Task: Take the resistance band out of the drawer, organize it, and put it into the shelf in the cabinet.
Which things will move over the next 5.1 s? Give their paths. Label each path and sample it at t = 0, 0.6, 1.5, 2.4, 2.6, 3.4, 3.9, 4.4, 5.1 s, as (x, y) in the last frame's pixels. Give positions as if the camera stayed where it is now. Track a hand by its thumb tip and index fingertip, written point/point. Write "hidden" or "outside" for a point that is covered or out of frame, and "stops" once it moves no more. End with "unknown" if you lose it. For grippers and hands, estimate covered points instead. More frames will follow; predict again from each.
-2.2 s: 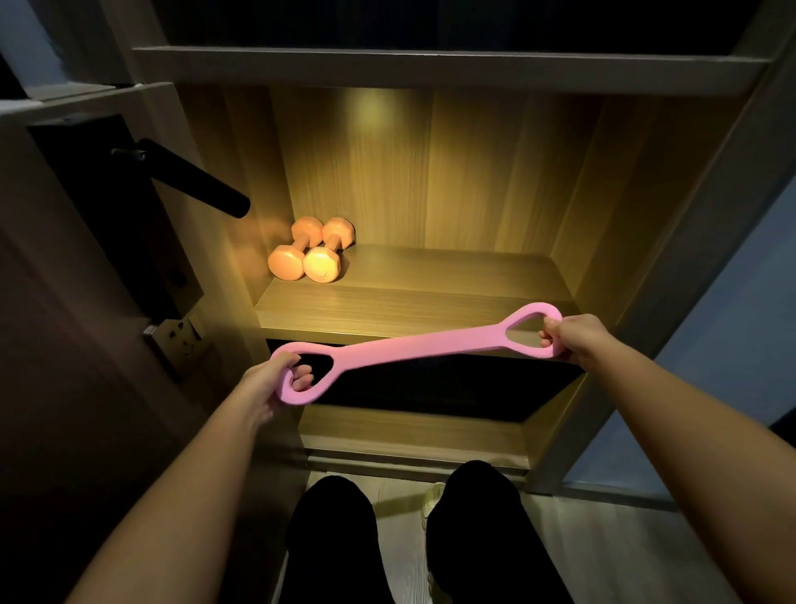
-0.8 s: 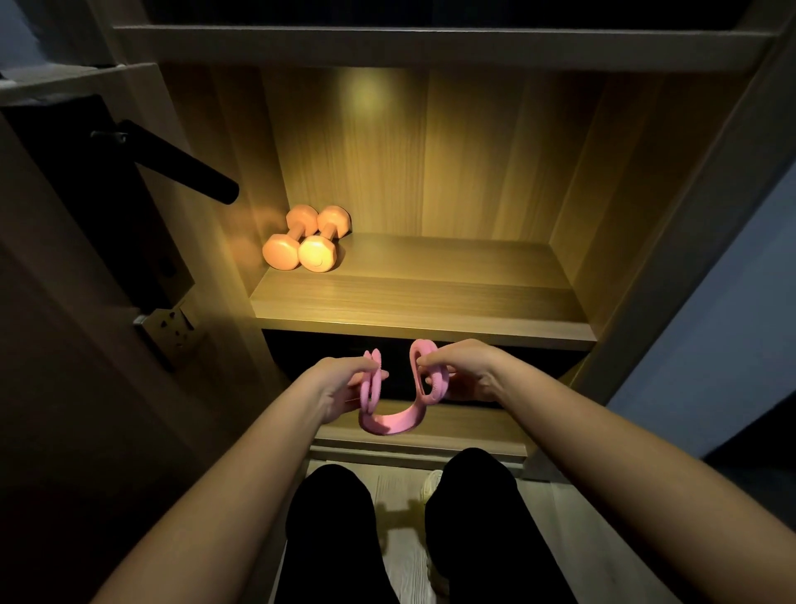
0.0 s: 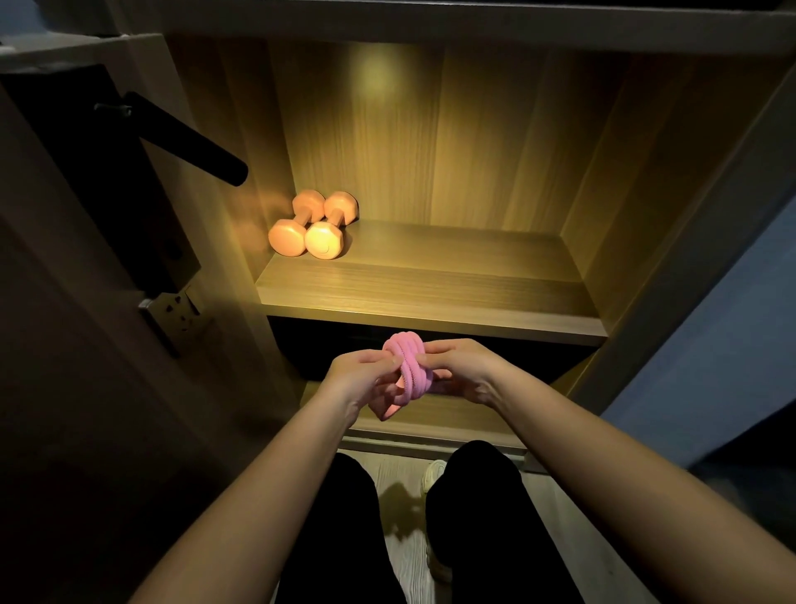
pink flat resistance band with heart-shaped handles: (402, 371) (404, 394) (404, 389) (391, 290) (385, 262) (364, 235) stops
left hand: (399, 363)/(401, 364) (406, 367)/(402, 373) (401, 362)/(395, 351) (390, 250)/(383, 257) (394, 251)/(385, 258) (360, 255)/(347, 250) (361, 253)/(346, 249) (360, 247)/(343, 244) (360, 247)/(346, 250)
right hand: (414, 364)/(405, 357) (415, 385)/(412, 368) (418, 364)/(410, 331) (406, 246)/(398, 249) (397, 228)/(393, 232) (381, 219)/(380, 224) (381, 216)/(389, 223) (385, 218)/(385, 220) (384, 223)/(391, 220)

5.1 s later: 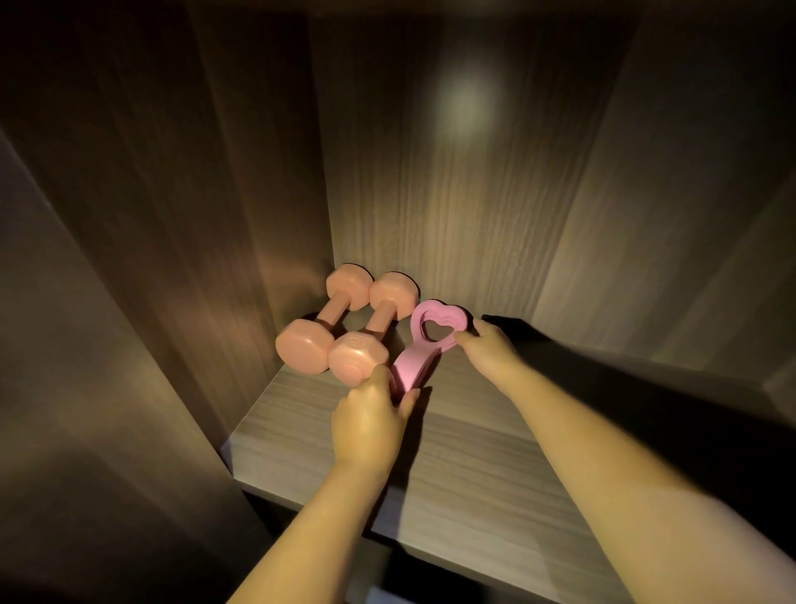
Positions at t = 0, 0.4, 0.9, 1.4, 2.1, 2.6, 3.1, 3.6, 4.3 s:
left hand: (415, 385)/(392, 384) (422, 425)/(374, 375) outside/(460, 560) outside unknown
right hand: (457, 332)/(467, 322) (517, 408)/(528, 354) outside/(627, 557) outside unknown

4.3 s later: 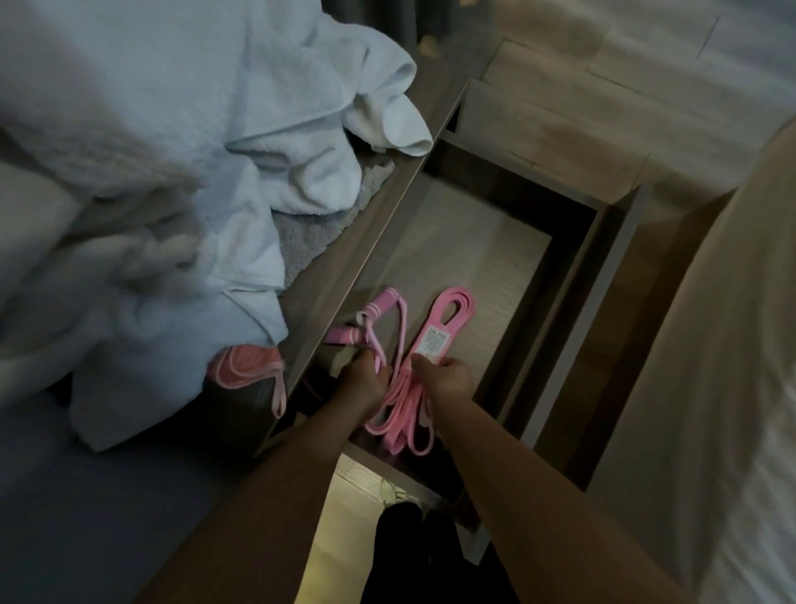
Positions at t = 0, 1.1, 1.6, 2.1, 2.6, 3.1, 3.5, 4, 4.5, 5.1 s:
folded pink loop resistance band with label: (425, 361) (573, 408) (430, 337) (362, 306) (419, 361) outside hidden hidden hidden outside
pink figure-eight tube resistance band with foam handles: (369, 334) (389, 384) (215, 370) (187, 394) (185, 436) outside hidden hidden hidden outside
dark wooden nightstand drawer: (470, 318) (470, 318) (397, 285) (375, 262) (375, 259) (375, 259) (375, 259) (375, 259) (375, 259) hidden
left hand: (385, 363)/(376, 355) (368, 413)/(375, 402) (186, 416)/(180, 384) (158, 441)/(142, 403) (155, 490)/(143, 441) outside unknown
right hand: (415, 357)/(425, 359) (537, 394)/(546, 395) (396, 332)/(403, 333) (329, 306)/(332, 305) (388, 374)/(393, 380) outside unknown

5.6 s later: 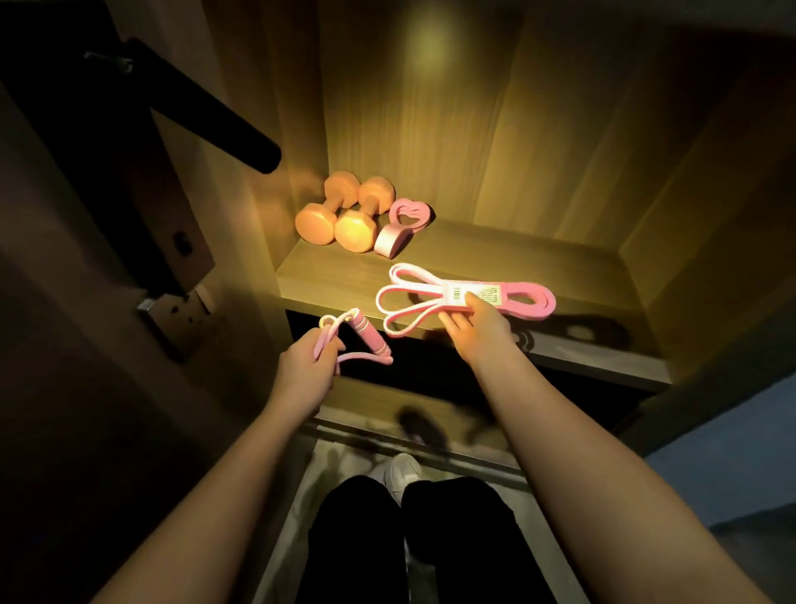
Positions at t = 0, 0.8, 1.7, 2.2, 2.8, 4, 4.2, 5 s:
folded pink loop resistance band with label: (463, 296) (400, 282) (339, 270) (339, 271) (352, 258) (337, 277) (343, 274) (344, 276)
pink figure-eight tube resistance band with foam handles: (351, 339) (331, 327) (305, 347) (313, 341) (319, 342) (318, 347) (312, 349) (337, 343)
left hand: (334, 341)/(343, 353) (321, 331)/(330, 340) (293, 350)/(302, 357) (302, 343)/(309, 352) (306, 347)/(316, 355) (306, 352)/(315, 359) (300, 355)/(310, 361) (324, 346)/(335, 353)
right hand: (466, 299)/(460, 301) (418, 288)/(425, 275) (348, 281)/(358, 264) (346, 284)/(353, 261) (385, 257)/(377, 263) (360, 288)/(368, 272) (368, 286)/(379, 270) (375, 336)/(377, 301)

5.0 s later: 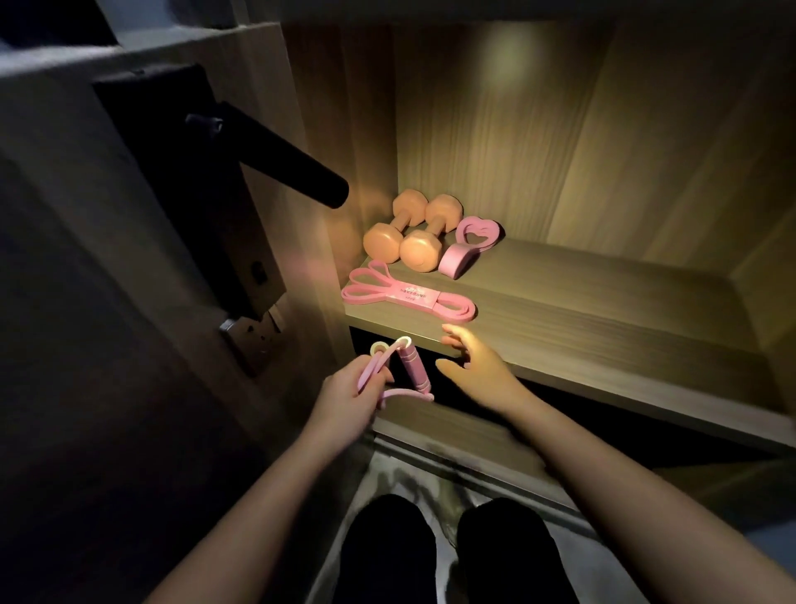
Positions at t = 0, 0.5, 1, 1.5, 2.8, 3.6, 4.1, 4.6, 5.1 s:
pink figure-eight tube resistance band with foam handles: (397, 370) (416, 476) (460, 458) (476, 424) (497, 467) (507, 485) (491, 470) (458, 491) (478, 449)
left hand: (383, 372)/(393, 380) (367, 396)/(388, 405) (371, 424)/(390, 427) (353, 428)/(354, 404) (332, 426)/(333, 430) (320, 439)/(313, 442) (351, 426)/(345, 430) (436, 441)/(442, 452) (358, 390)/(380, 401)
right hand: (436, 363)/(440, 326) (520, 426)/(524, 423) (582, 434)/(576, 438) (591, 440)/(588, 444) (692, 488)/(691, 480) (698, 501)/(705, 505) (637, 480)/(643, 481) (539, 456)/(539, 456) (614, 436)/(591, 419)

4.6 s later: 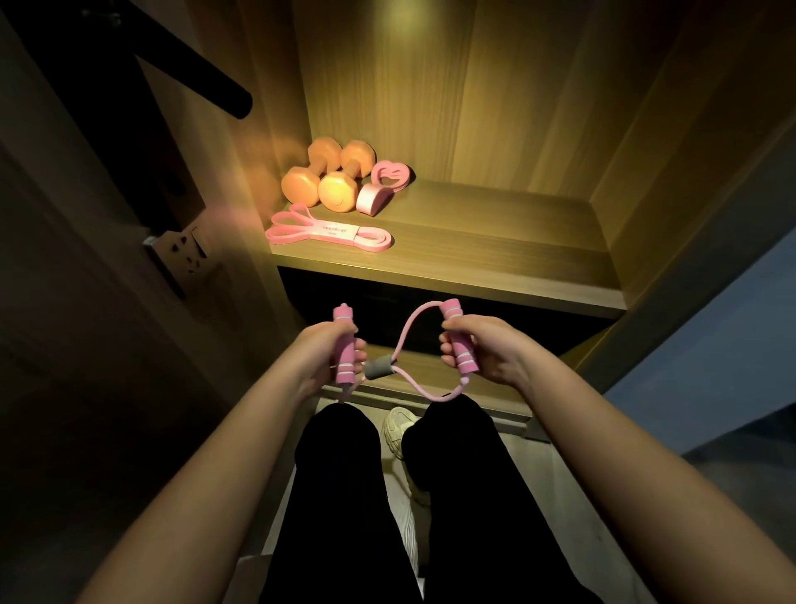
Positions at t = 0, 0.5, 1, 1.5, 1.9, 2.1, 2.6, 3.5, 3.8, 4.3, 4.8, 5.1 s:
pink figure-eight tube resistance band with foam handles: (381, 366) (392, 330) (424, 362) (410, 369) (409, 327) (409, 333) (418, 350) (431, 313) (418, 303) (361, 229) (333, 215) (334, 215)
left hand: (358, 330)/(365, 339) (287, 296)/(307, 302) (339, 306)/(351, 295) (370, 320)/(386, 303) (379, 326)/(399, 305) (383, 328)/(402, 317) (374, 342)/(376, 333) (395, 349)/(399, 326) (370, 317)/(366, 309) (326, 222)/(315, 222) (297, 195)/(292, 191) (293, 198)/(286, 191)
right hand: (440, 329)/(440, 329) (493, 306)/(474, 294) (451, 307)/(438, 300) (434, 330)/(421, 308) (434, 322)/(418, 306) (415, 334)/(431, 316) (412, 343)/(412, 341) (459, 290)/(438, 290) (450, 286)/(443, 290) (382, 235)/(385, 230) (344, 211)/(354, 222) (344, 209)/(360, 221)

